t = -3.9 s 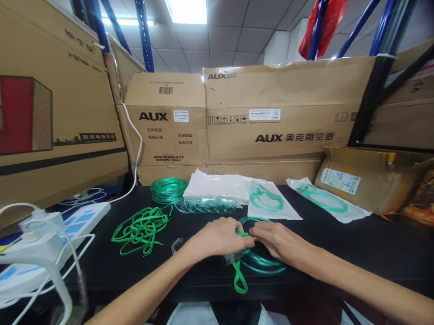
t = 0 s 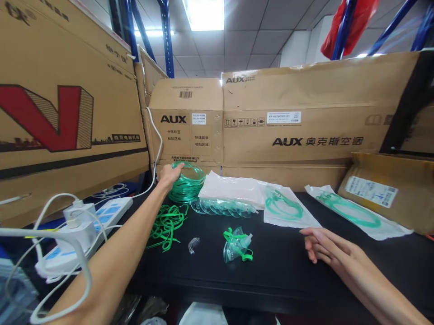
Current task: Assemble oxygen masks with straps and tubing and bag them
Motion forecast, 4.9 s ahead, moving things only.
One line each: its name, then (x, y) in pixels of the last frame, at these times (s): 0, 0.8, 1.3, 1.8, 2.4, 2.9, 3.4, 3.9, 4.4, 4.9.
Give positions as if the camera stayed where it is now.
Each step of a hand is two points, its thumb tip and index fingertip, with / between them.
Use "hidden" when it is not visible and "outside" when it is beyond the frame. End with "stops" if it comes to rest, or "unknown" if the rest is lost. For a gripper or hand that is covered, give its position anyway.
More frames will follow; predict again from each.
clear green oxygen mask: (237, 246) (236, 246) (244, 240) (247, 235) (259, 229) (267, 221) (260, 223) (259, 229) (262, 229) (280, 227)
green elastic strap: (236, 243) (241, 247) (243, 231) (245, 240) (253, 235) (257, 234) (257, 241) (259, 246) (250, 255) (236, 235)
right hand: (317, 235)/(302, 231) (252, 243)/(245, 238) (241, 253)/(240, 226) (254, 230)/(246, 228) (265, 224)/(259, 226) (273, 221)/(269, 224) (269, 224)/(258, 216) (262, 227)/(254, 225) (279, 236)/(266, 231) (291, 234)/(279, 235)

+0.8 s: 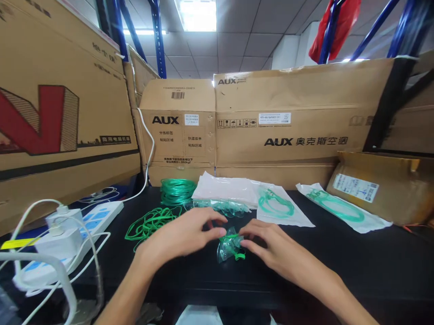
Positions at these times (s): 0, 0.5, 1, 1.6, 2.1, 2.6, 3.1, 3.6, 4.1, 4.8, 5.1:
clear green oxygen mask: (229, 246) (237, 240) (240, 235) (252, 229) (260, 220) (253, 223) (251, 228) (254, 228) (272, 226) (243, 236) (239, 232)
green elastic strap: (235, 247) (236, 230) (239, 240) (246, 234) (250, 233) (250, 239) (252, 244) (244, 253) (230, 235) (224, 237) (227, 242)
left hand: (226, 227)/(228, 221) (238, 233)/(239, 225) (242, 227)/(238, 235) (244, 229)/(238, 240) (245, 230)/(244, 241) (249, 231)/(255, 224) (248, 232)/(249, 236) (243, 226)/(244, 231) (240, 221)/(239, 225) (213, 232)/(215, 231) (225, 223)/(227, 228)
right hand: (244, 243)/(238, 238) (234, 253)/(233, 226) (247, 230)/(239, 228) (257, 223)/(252, 226) (265, 220)/(261, 223) (261, 223)/(251, 216) (254, 227)/(246, 225) (270, 234)/(258, 230) (283, 231)/(271, 234) (267, 245)/(258, 250) (254, 238)/(246, 234)

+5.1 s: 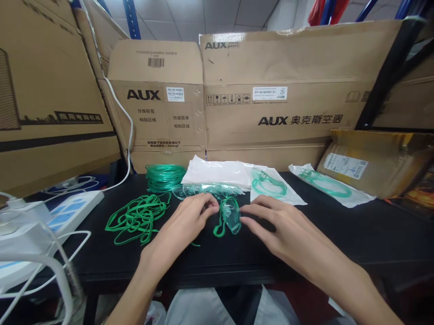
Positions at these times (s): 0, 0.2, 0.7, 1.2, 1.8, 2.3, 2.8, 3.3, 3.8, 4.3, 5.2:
clear green oxygen mask: (231, 215) (238, 219) (239, 212) (238, 209) (238, 209) (238, 209) (237, 209) (234, 198) (237, 199) (233, 198) (238, 212)
green elastic strap: (219, 226) (230, 222) (234, 220) (234, 218) (189, 207) (137, 213) hidden hidden hidden hidden hidden
metal nose clip: hidden hidden hidden hidden hidden hidden hidden hidden (228, 198) (228, 196) (233, 211)
left hand: (217, 206)/(219, 212) (229, 209)/(234, 209) (223, 218)/(227, 215) (228, 223)/(226, 223) (188, 182)/(193, 178) (125, 197)/(125, 187) (138, 195)/(150, 183) (223, 209)/(225, 204) (232, 206)/(233, 191) (232, 199)/(233, 185) (233, 208)/(242, 205)
right hand: (248, 220)/(239, 216) (237, 230)/(232, 209) (250, 228)/(238, 213) (253, 210)/(244, 206) (252, 203)/(246, 199) (251, 202)/(243, 199) (239, 211)/(237, 199) (240, 206)/(239, 189) (247, 194)/(236, 198) (241, 202)/(235, 192) (241, 207)/(233, 194)

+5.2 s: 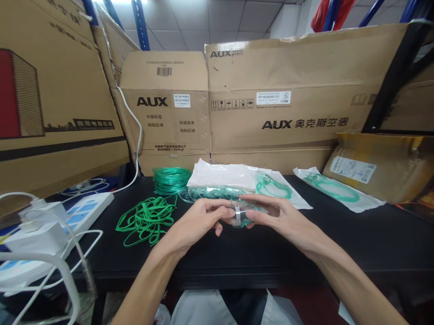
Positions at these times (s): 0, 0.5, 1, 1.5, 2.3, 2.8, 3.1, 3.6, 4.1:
clear green oxygen mask: (243, 215) (244, 219) (246, 212) (248, 214) (256, 217) (251, 211) (251, 209) (253, 210) (253, 212)
metal nose clip: (238, 214) (243, 215) (244, 202) (244, 205) (246, 210) (240, 209) (240, 208) (240, 210) (213, 212)
left hand: (238, 211)/(246, 208) (242, 211)/(242, 205) (245, 206)/(246, 211) (247, 209)/(246, 213) (249, 216)/(254, 204) (243, 219)/(246, 200) (241, 218)/(247, 199) (241, 219)/(247, 202) (211, 218)/(214, 213)
right hand: (245, 210)/(238, 197) (244, 210)/(236, 197) (245, 205)/(238, 195) (246, 210)/(237, 204) (251, 204)/(244, 200) (246, 221)/(245, 204) (247, 218)/(246, 204) (247, 216)/(244, 208) (249, 218)/(247, 209)

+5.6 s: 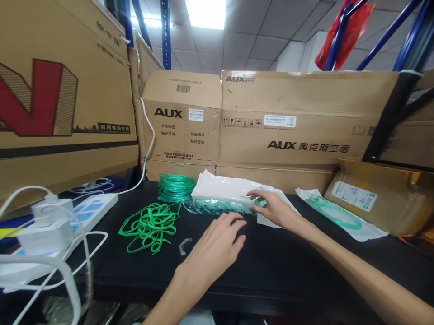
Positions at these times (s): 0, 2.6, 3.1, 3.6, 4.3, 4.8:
clear green oxygen mask: (254, 204) (248, 211) (248, 211) (248, 211) hidden hidden
white and clear packaging bag: (279, 205) (312, 230) (314, 232) (316, 228) (321, 231) (329, 240)
green oxygen mask with strap and tubing: hidden (307, 227) (309, 228) (313, 227) (320, 232) (329, 240)
left hand: (245, 239)/(251, 227) (313, 241)/(303, 243) (307, 252)/(311, 239) (310, 255)/(306, 243) (314, 215)/(309, 217) (287, 201)/(281, 195)

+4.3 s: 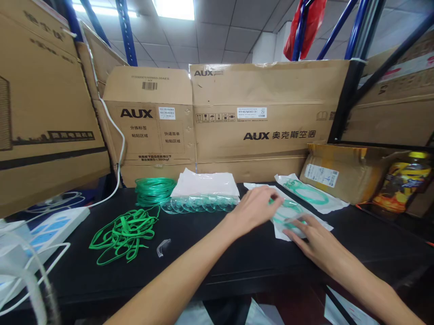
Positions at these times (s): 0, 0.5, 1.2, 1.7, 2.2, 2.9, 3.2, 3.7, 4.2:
white and clear packaging bag: (288, 212) (299, 219) (216, 175) (210, 185) (213, 186) (207, 185) stops
green oxygen mask with strap and tubing: (288, 213) (296, 220) (298, 220) (285, 232) (270, 247) (245, 246) (241, 247) (240, 244) (245, 240)
left hand: (281, 199)/(279, 202) (264, 190)/(258, 185) (193, 164)/(187, 164) (201, 187)/(202, 182) (211, 190)/(204, 184) (228, 180)/(227, 185) (242, 210)/(244, 216) (255, 214)/(251, 243) (254, 251)/(241, 249)
right hand: (287, 230)/(284, 223) (305, 244)/(303, 232) (314, 247)/(308, 234) unknown

